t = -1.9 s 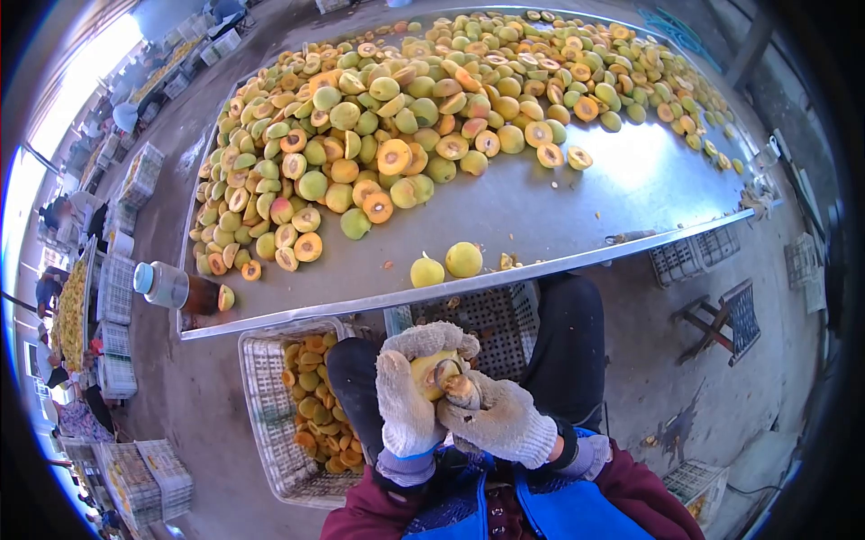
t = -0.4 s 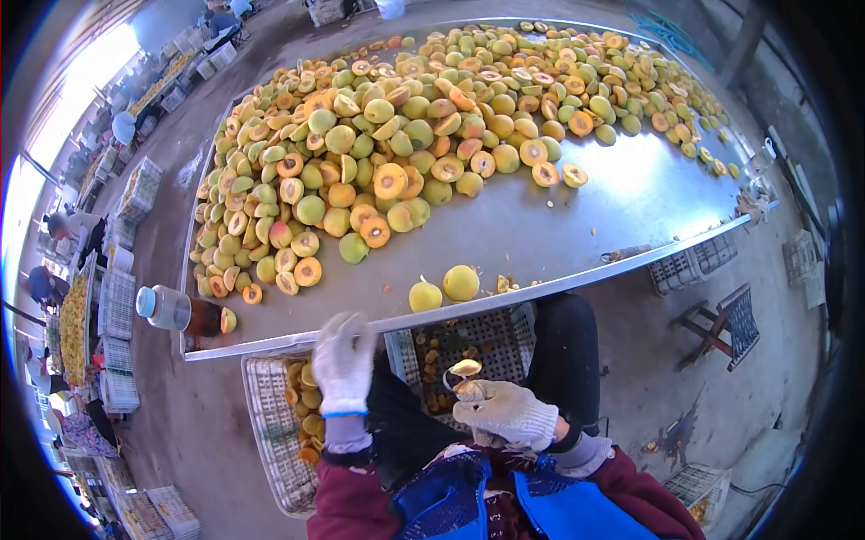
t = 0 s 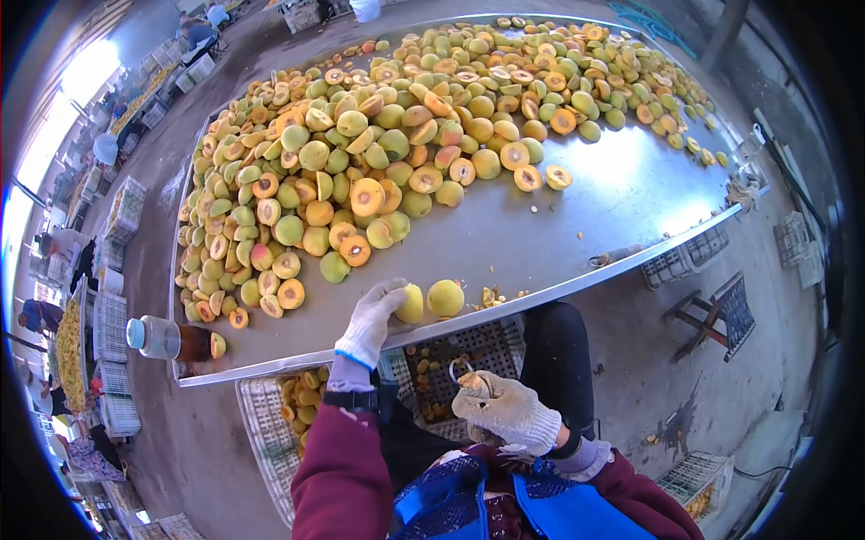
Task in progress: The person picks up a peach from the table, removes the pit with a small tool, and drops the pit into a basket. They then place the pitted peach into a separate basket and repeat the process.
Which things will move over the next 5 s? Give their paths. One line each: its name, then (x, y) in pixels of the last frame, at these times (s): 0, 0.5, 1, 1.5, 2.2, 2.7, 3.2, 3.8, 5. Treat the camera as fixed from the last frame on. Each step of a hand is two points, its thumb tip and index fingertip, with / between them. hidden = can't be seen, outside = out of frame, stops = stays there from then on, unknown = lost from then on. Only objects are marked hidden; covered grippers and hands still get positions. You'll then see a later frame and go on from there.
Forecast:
pitting tool with metal loop: (468, 378) (453, 387) (463, 388) (476, 377) (434, 406) (445, 416) (455, 419) (453, 423) (455, 485)
yellow-green peach half: (408, 304) (422, 375) hidden hidden hidden hidden hidden hidden hidden
yellow peach half: (445, 298) (445, 298) (445, 298) (435, 287) (393, 398) (412, 416) (428, 419) (407, 410) (430, 406)
left hand: (402, 291)/(403, 288) (381, 349)/(425, 330) (427, 324)/(422, 304) (447, 296)/(433, 273) (345, 371)/(409, 358) (371, 376)/(448, 367) (415, 400)/(443, 354) (410, 412)/(411, 382) (395, 374)/(439, 361)
right hand: (457, 401)/(463, 391) (438, 410)/(452, 390) (454, 413)/(460, 398) (461, 405)/(467, 394) (421, 426)/(436, 407) (433, 442)/(449, 418) (439, 447)/(450, 437) (438, 441)/(448, 421) (455, 519)/(469, 518)

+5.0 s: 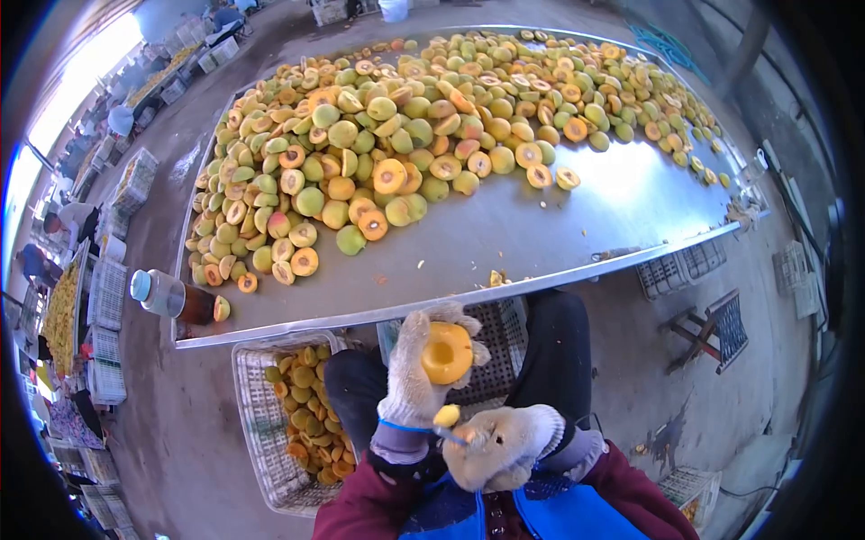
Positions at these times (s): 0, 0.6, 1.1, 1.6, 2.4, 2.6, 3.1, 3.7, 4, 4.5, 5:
pitting tool with metal loop: (464, 437) (499, 275) (497, 258) (500, 260) (497, 258) (497, 261) (452, 342) (444, 390) (444, 405) (446, 447) (436, 383)
large orange peach half: (389, 175) (389, 175) (389, 175) (396, 187) (475, 278) (460, 282) (420, 311) (423, 370) (437, 371) (437, 378) hidden
orange peach half: (304, 262) (304, 262) (318, 265) (381, 293) stops
left hand: (415, 317)/(455, 314) (249, 330)/(238, 320) (310, 252)/(284, 234) (387, 218)/(375, 186) (460, 259)/(480, 227) (457, 285)/(463, 255) (428, 302)/(424, 284) (387, 366)/(415, 331) (414, 363)/(415, 333) (398, 348)/(450, 335) (298, 324)/(281, 311)
right hand: (462, 474)/(475, 477) (485, 294)/(490, 300) (485, 276)/(492, 285) (490, 278)/(490, 284) (484, 273)/(490, 287) (484, 280)/(489, 283) (439, 366)/(443, 350) (427, 415)/(442, 392) (425, 433)/(430, 430) (472, 477)/(466, 488) (440, 423)/(448, 428)

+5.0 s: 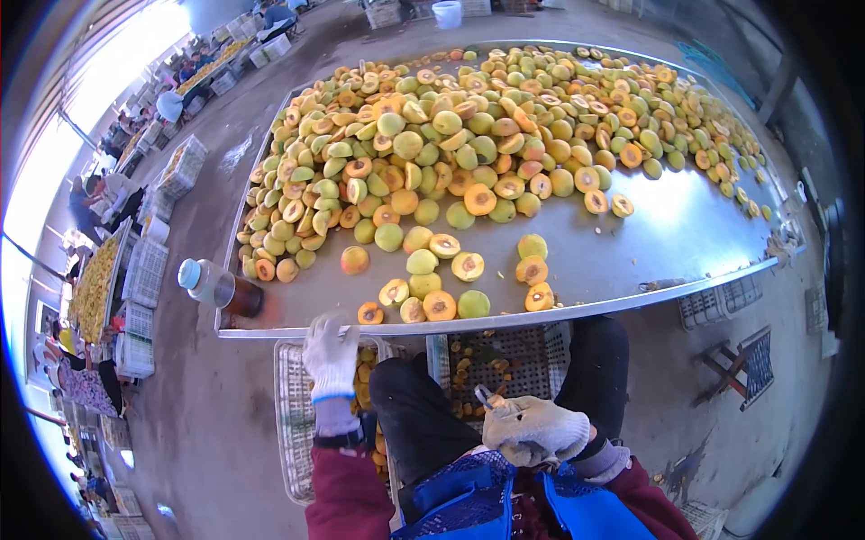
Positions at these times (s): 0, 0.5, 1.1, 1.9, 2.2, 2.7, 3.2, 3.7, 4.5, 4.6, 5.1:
pitting tool with metal loop: (491, 400) (477, 382) (475, 384) (500, 407) (498, 418) (495, 440) (476, 390) (479, 370) (490, 391) (492, 394) (498, 388)
small orange peach half: (370, 313) (403, 313) (458, 364) hidden hidden (481, 381) hidden hidden hidden hidden hidden
pale yellow peach half: (412, 310) (412, 310) (412, 310) (412, 310) (412, 310) (412, 310) (405, 305) (455, 346) (489, 368) (492, 367) hidden
left hand: (353, 329)/(337, 314) (409, 319)/(400, 291) (430, 346)/(463, 329) (487, 389)/(500, 364) (505, 382)/(515, 361) (451, 340)/(479, 359) (411, 316)/(385, 306) (433, 324)/(462, 318) (470, 351)/(489, 340) (477, 350)/(495, 341) (510, 391)/(523, 373)
right hand: (490, 438)/(496, 442) (466, 411)/(464, 404) (458, 403)/(466, 398) (478, 430)/(478, 437) (492, 447)/(491, 454) (509, 471)/(500, 473) (472, 421)/(481, 429) (466, 391)/(467, 393) (473, 414)/(477, 420) (474, 416)/(476, 424) (507, 447)/(499, 451)

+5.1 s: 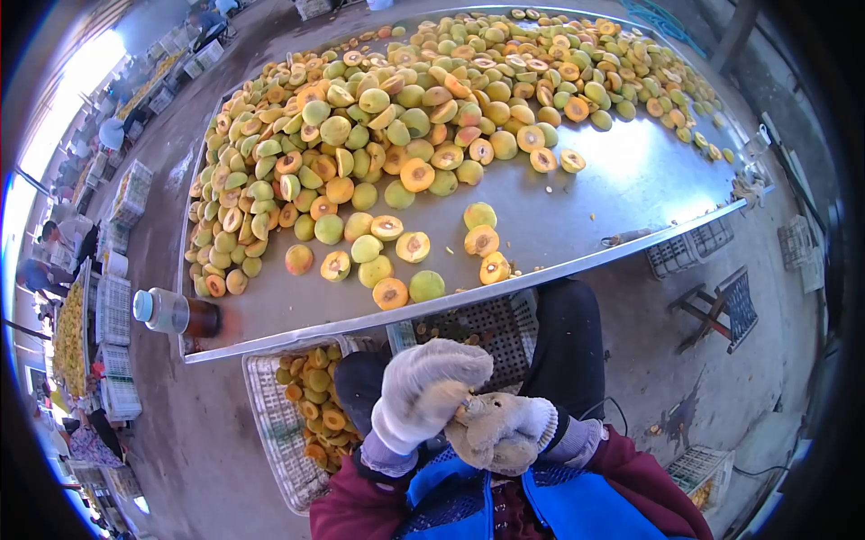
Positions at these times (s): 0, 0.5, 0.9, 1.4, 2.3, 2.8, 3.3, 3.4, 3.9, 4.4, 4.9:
pitting tool with metal loop: (458, 377) (464, 369) (461, 362) (452, 361) (471, 414) (453, 375) (460, 353) (459, 356) (469, 360) (466, 374) (467, 386)
orange peach half: (389, 293) (389, 293) (414, 283) (438, 340) (437, 346) hidden hidden hidden hidden hidden hidden
yellow-green peach half: (374, 271) (374, 271) (374, 271) (374, 271) (374, 271) (392, 253) (425, 317) (436, 329) (452, 332) (447, 359) (453, 364)
left hand: (461, 388)/(478, 362) (325, 329)/(310, 322) (417, 293)/(395, 272) (402, 326)/(435, 305) (394, 311)/(441, 312) (405, 269)/(389, 242) (390, 307)/(419, 289) (398, 317)/(428, 297) (444, 332)/(438, 306) (416, 348)/(439, 311) (420, 329)/(454, 328)
right hand: (474, 444)/(468, 447) (466, 411)/(471, 415) (457, 389)/(458, 391) (439, 384)/(446, 381) (500, 456)/(493, 463) (453, 410)/(463, 411) (449, 379)/(445, 373) (444, 380)/(446, 375) (454, 395)/(458, 405) (456, 400)/(462, 382) (464, 407)/(472, 389)

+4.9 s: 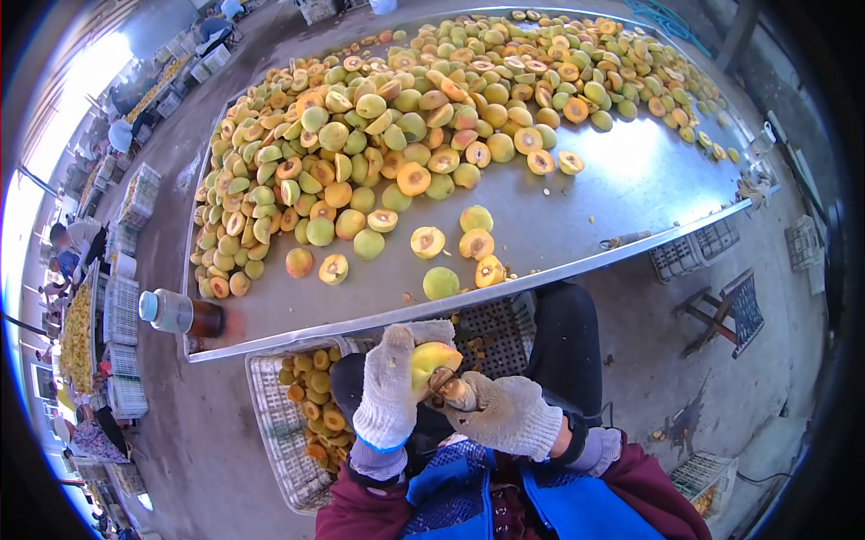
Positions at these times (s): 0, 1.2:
yellow-green peach half: (432, 367) (448, 382)
left hand: (401, 332)/(439, 331) (459, 348)/(467, 338)
right hand: (449, 410)/(459, 393) (463, 426)/(468, 437)

